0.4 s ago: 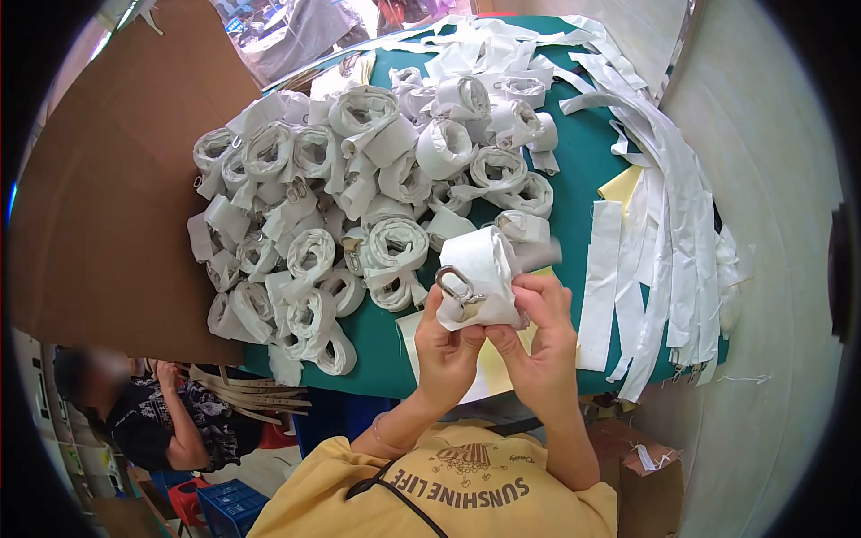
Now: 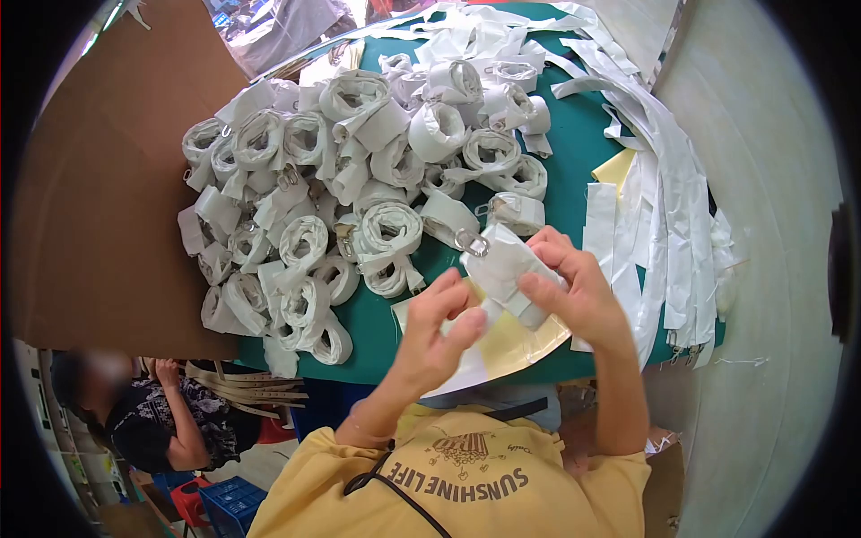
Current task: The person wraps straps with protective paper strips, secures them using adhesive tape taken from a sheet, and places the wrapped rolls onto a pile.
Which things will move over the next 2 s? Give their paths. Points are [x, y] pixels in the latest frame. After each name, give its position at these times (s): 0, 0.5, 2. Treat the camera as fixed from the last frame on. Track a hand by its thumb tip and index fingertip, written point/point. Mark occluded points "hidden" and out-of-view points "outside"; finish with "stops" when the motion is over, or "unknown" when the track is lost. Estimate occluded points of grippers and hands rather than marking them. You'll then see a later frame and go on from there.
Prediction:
paper-wrapped strap roll with metal buckle: [513, 274] [555, 307] [536, 292]
short strip of adhesive tape: hidden [547, 353] [547, 269]
left hand: [469, 316]/[467, 314] [556, 309]/[528, 288] [514, 299]/[527, 284]
right hand: [524, 283]/[517, 267] [550, 275]/[544, 295] [540, 302]/[565, 304]

